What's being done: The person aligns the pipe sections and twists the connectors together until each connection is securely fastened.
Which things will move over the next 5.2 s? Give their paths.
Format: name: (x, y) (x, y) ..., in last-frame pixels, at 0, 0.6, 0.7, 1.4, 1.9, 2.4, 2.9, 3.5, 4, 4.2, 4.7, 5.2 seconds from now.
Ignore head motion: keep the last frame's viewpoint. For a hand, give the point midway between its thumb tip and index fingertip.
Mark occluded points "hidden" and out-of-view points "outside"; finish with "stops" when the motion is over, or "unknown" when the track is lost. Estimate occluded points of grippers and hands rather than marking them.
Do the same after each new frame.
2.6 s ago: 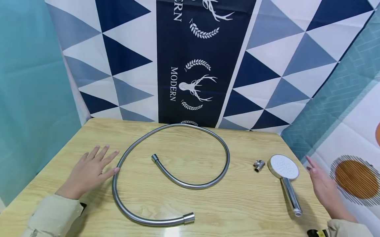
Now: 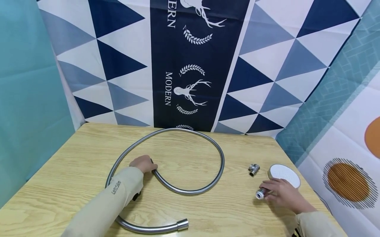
chrome shower head with round white face: (281, 177) (280, 180) (280, 179) (283, 175) (280, 171) (274, 169) (272, 167) (269, 169) (271, 172) (274, 171) (279, 171) (281, 170)
left hand: (158, 169) (160, 147) (160, 145) (162, 140) (174, 141) (195, 160) (203, 179) (204, 181) (205, 183) (205, 179) (208, 178) (210, 180)
right hand: (269, 193) (260, 182) (260, 180) (252, 166) (247, 161) (235, 169) (225, 170) (222, 174) (223, 176) (224, 174) (226, 174) (228, 174)

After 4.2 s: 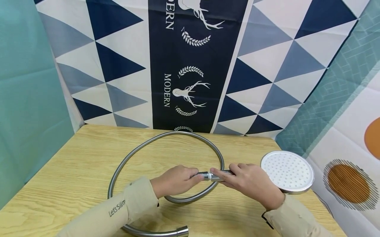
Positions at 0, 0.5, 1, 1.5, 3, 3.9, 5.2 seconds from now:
chrome shower head with round white face: (273, 172) (278, 172) (280, 171) (281, 174) (281, 172) (284, 172) (285, 175)
left hand: (204, 181) (206, 180) (209, 182) (211, 181) (212, 178) stops
right hand: (223, 176) (225, 175) (226, 176) (229, 177) (229, 174) (232, 173) (233, 174)

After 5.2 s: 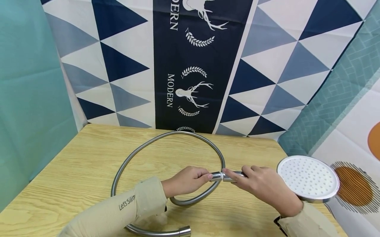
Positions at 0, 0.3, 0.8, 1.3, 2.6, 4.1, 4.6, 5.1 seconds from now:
chrome shower head with round white face: (289, 177) (288, 177) (287, 176) (290, 177) (290, 174) (295, 171) (292, 169) (290, 167)

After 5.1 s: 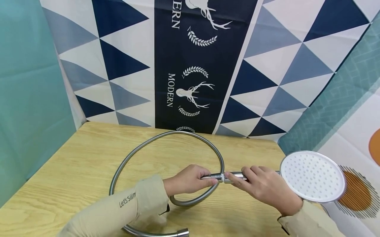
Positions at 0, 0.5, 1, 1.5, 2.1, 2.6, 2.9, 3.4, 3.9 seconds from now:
left hand: (220, 186) (220, 180) (220, 180) (222, 178) (222, 180) (224, 179) (223, 181) (223, 179) (223, 175)

